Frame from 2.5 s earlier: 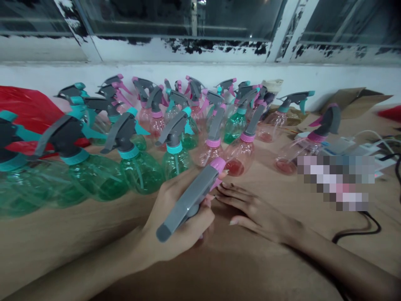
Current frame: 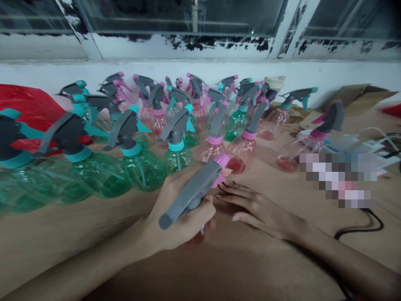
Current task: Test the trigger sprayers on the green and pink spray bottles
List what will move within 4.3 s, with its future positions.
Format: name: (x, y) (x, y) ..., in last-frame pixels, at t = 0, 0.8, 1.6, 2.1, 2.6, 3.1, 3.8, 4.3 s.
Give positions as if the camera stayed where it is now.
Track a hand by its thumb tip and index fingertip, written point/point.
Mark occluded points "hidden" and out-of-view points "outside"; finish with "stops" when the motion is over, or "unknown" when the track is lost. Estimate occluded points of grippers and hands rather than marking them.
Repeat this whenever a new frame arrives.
pink spray bottle with grey trigger head: (196, 203) (199, 204) (197, 203) (203, 203) (266, 194) (291, 163) (275, 140) (277, 142)
left hand: (206, 198)/(219, 195) (208, 198)/(216, 200) (213, 193)/(225, 187) (216, 194)/(226, 185) (297, 202)/(290, 165) (257, 205)/(258, 181) (265, 181)/(268, 178) (286, 173)/(290, 173)
right hand: (231, 220)/(218, 198) (231, 220)/(217, 198) (231, 224)/(219, 197) (230, 237)/(218, 197) (242, 233)/(244, 199) (284, 178)/(291, 155) (270, 151)/(277, 135) (322, 136)/(328, 130)

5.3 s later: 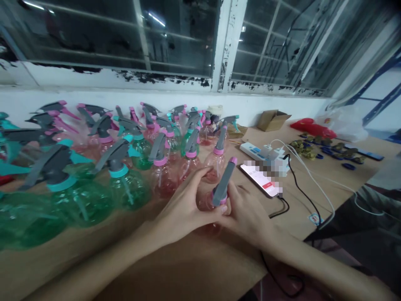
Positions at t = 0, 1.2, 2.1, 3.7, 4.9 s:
pink spray bottle with grey trigger head: (216, 203) (118, 236) (118, 237) (123, 235) (123, 239)
left hand: (223, 207)/(214, 169) (114, 224)/(121, 221) (120, 222)/(122, 222) (118, 223)/(122, 224) (122, 224)/(128, 225)
right hand: (208, 211)/(216, 193) (166, 240)/(159, 233) (168, 248)/(158, 225) (169, 250)/(157, 226) unknown

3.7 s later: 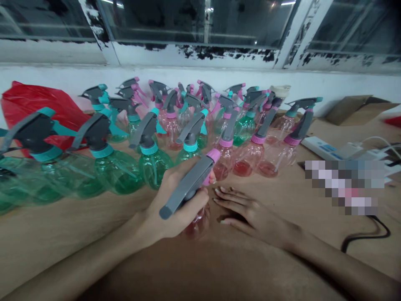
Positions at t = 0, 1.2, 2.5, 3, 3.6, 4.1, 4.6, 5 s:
left hand: (203, 187)/(207, 189) (206, 189)/(214, 192) (208, 189)/(221, 180) (205, 191)/(213, 191) (204, 191)/(204, 194) (208, 192)/(219, 188) (206, 192)/(219, 185) (207, 190)/(209, 196)

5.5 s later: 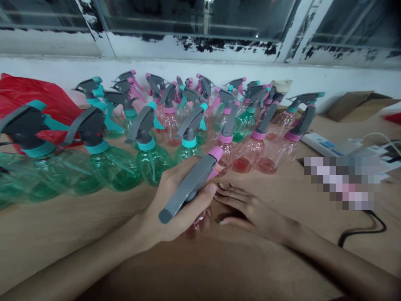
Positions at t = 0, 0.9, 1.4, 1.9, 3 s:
pink spray bottle with grey trigger head: (194, 199) (285, 185) (336, 183) (329, 153) (315, 138)
left hand: (211, 185)/(216, 185) (307, 190)/(306, 162) (344, 202)/(329, 150) (273, 196)/(283, 194) (259, 189)/(266, 193)
right hand: (224, 224)/(213, 197) (269, 254)/(257, 194) (321, 212)/(319, 179) (322, 166)/(322, 151) (329, 173)/(329, 160)

